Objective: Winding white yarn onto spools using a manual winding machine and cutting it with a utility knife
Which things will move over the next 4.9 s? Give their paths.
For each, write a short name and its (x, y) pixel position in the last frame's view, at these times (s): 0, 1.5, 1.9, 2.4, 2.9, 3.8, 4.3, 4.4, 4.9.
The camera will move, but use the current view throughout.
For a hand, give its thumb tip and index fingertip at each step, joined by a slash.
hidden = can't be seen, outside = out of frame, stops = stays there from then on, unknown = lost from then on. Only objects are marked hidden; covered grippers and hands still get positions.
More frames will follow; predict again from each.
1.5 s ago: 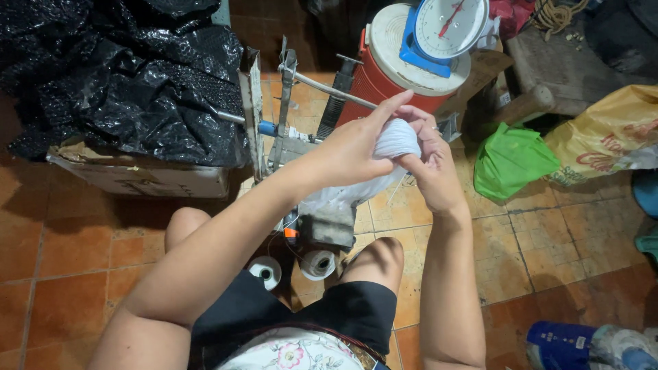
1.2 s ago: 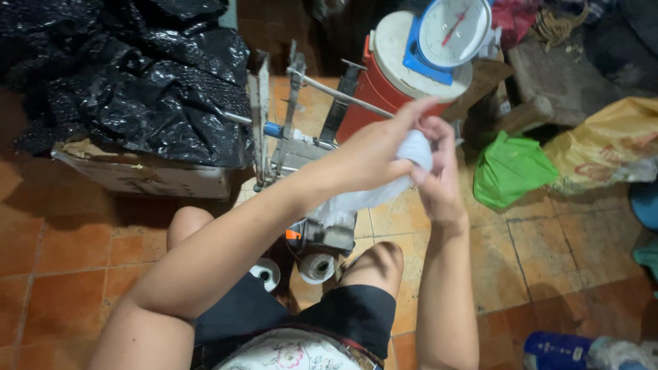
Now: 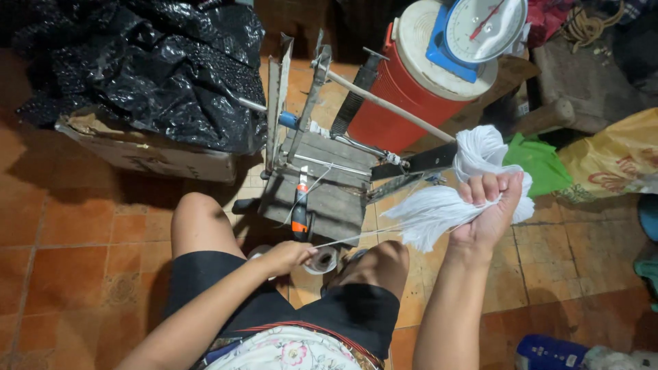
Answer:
white yarn bundle: (473, 195) (472, 225) (471, 221) (460, 219) (454, 217) (370, 254) (379, 249) (377, 247) (384, 256)
orange and black utility knife: (300, 207) (300, 207) (291, 204) (291, 222) (346, 289) (326, 273) (300, 262) (289, 262) (272, 248)
left hand: (318, 251)/(310, 261) (324, 209)/(318, 211) (301, 208)/(291, 204) (308, 220)/(314, 194) (348, 292)/(364, 244) (367, 246)/(383, 211) (345, 239)/(351, 202) (338, 237)/(343, 204) (308, 223)/(312, 213)
right hand: (523, 176)/(504, 189) (532, 208)/(511, 225) (522, 199)/(501, 212) (524, 198)/(507, 209) (520, 191)/(502, 203) (366, 245)/(390, 240) (371, 237)/(367, 244) (365, 234)/(372, 242) (372, 248)/(386, 240)

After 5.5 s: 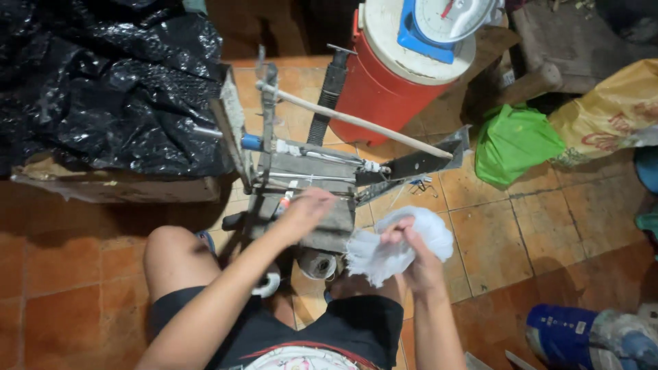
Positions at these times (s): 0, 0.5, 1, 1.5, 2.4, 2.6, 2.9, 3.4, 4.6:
white yarn bundle: (401, 245) (453, 208) (440, 217) (374, 244) (342, 265) (343, 259) (378, 237) (365, 249) (322, 233)
left hand: (330, 205)/(331, 201) (323, 238)/(319, 244) (389, 257)/(382, 200) (338, 291)/(349, 269) (348, 261)/(346, 200) (356, 259)/(357, 192) (359, 286)/(356, 229) (323, 283)/(321, 270) (290, 214)/(281, 217)
right hand: (407, 227)/(397, 222) (513, 152)/(506, 139) (474, 169)/(465, 158) (423, 209)/(402, 178) (321, 293)/(317, 288) (326, 273)/(322, 272) (376, 214)/(365, 224) (421, 209)/(419, 217) (315, 207)/(311, 214)

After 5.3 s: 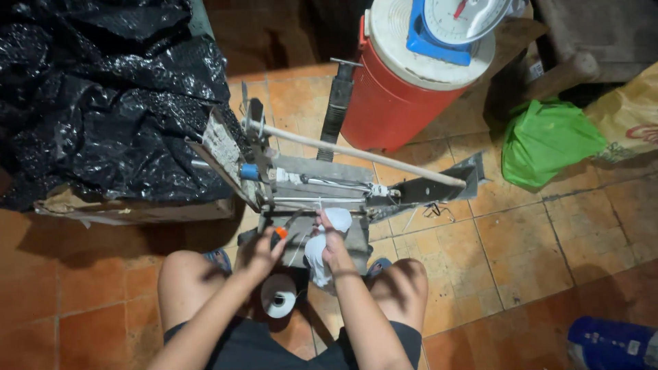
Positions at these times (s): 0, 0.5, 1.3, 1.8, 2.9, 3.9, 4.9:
white yarn bundle: (325, 244) (331, 248) (366, 279) (354, 302) (334, 313) (306, 322) (285, 325)
orange and black utility knife: (278, 235) (275, 217) (293, 232) (290, 246) stops
short white tying string: (319, 217) (324, 221) (344, 263) (317, 290) (278, 317) (301, 328) (289, 307)
left hand: (283, 243)/(273, 231) (291, 217)/(295, 214) (299, 237)/(296, 235) (286, 263)/(294, 237) (280, 264)/(289, 273) (303, 323)/(312, 317) (285, 296)/(287, 296)
right hand: (320, 212)/(318, 213) (324, 223)/(327, 232) (357, 261)/(357, 269) (349, 285)/(356, 297) (313, 317)/(319, 322) (298, 357)/(293, 340) (296, 327)/(300, 327)

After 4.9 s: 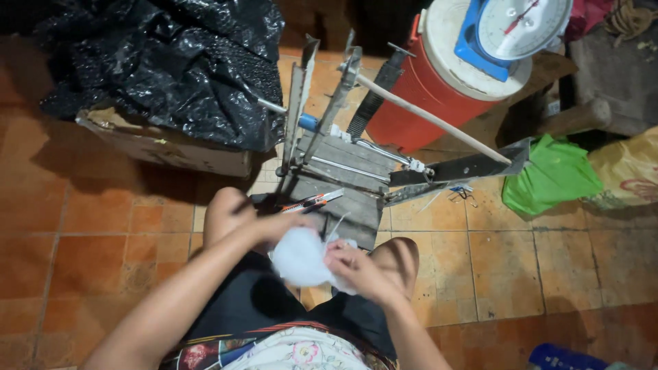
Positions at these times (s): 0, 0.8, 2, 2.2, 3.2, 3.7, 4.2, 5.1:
white yarn bundle: (308, 259) (343, 226) (381, 202) stops
short white tying string: (335, 228) (355, 253) (348, 217) (356, 224) (357, 225) (359, 223) (364, 226) (354, 226)
left hand: (308, 237)/(309, 238) (355, 249)/(353, 255) (352, 211)/(347, 215) (365, 213)/(364, 214) (333, 230)/(329, 229) (355, 224)/(360, 224) (357, 224)/(357, 227) (339, 223)/(341, 215)
right hand: (324, 258)/(325, 260) (352, 231)/(349, 228) (344, 223)/(339, 221) (343, 234)/(339, 235) (347, 231)/(347, 225) (359, 227)/(360, 226) (365, 225)/(367, 228) (358, 227)/(360, 229)

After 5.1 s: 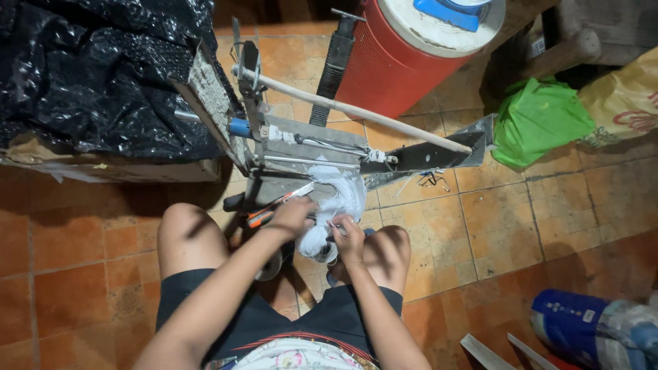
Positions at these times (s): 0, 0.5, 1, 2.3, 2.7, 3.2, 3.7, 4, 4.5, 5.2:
short white tying string: (328, 222) (324, 227) (327, 236) (322, 230) stops
left hand: (312, 221)/(314, 211) (320, 222)/(318, 221) (303, 219)/(302, 219) (306, 220)/(304, 224) (324, 224)/(322, 221) (321, 226)/(323, 222) (316, 224)/(312, 223) (318, 233)/(317, 226) (317, 228)/(317, 229) (319, 221)/(316, 222)
right hand: (331, 224)/(333, 226) (332, 225)/(337, 226) (346, 248)/(357, 243) (335, 226)/(330, 227) (321, 229)/(317, 227) (321, 224)/(319, 229) (319, 224)/(318, 228) (321, 227)/(322, 225) (323, 227)/(325, 221) (321, 230)/(328, 233)

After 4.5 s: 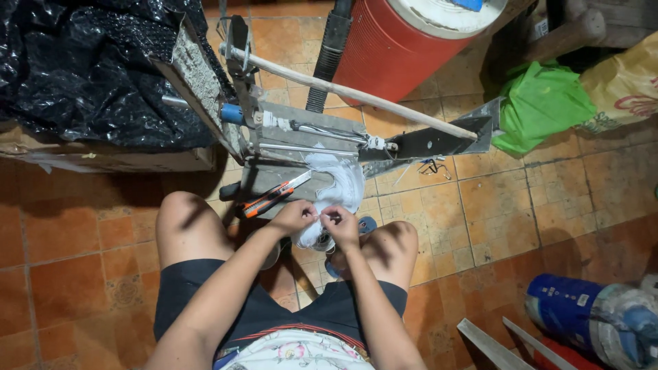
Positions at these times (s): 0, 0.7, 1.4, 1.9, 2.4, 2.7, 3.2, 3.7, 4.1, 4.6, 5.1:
white yarn bundle: (335, 197) (335, 197) (335, 197) (342, 192) (336, 212) (331, 212) (339, 248) (356, 267) (356, 267) (349, 242) (348, 247)
short white tying string: (319, 216) (318, 218) (324, 228) hidden hidden hidden hidden (400, 257) (395, 265) (380, 238) (383, 249)
left hand: (315, 217)/(315, 218) (317, 210)/(314, 212) (312, 211)/(304, 212) (328, 223)/(316, 212) (338, 223)/(323, 213) (349, 178)/(346, 161) (372, 262)/(356, 260) (372, 255)/(365, 255) (358, 281)/(360, 276) (360, 283)/(366, 269) (362, 262)/(360, 248)
right hand: (321, 216)/(323, 211) (319, 220)/(327, 222) (330, 247)/(338, 234) (333, 239)/(338, 201) (339, 250)/(350, 213) (328, 229)/(333, 207) (317, 265)/(315, 248) (334, 294)/(331, 275) (334, 293)/(328, 280) (328, 259)/(328, 249) (355, 241)/(326, 245)

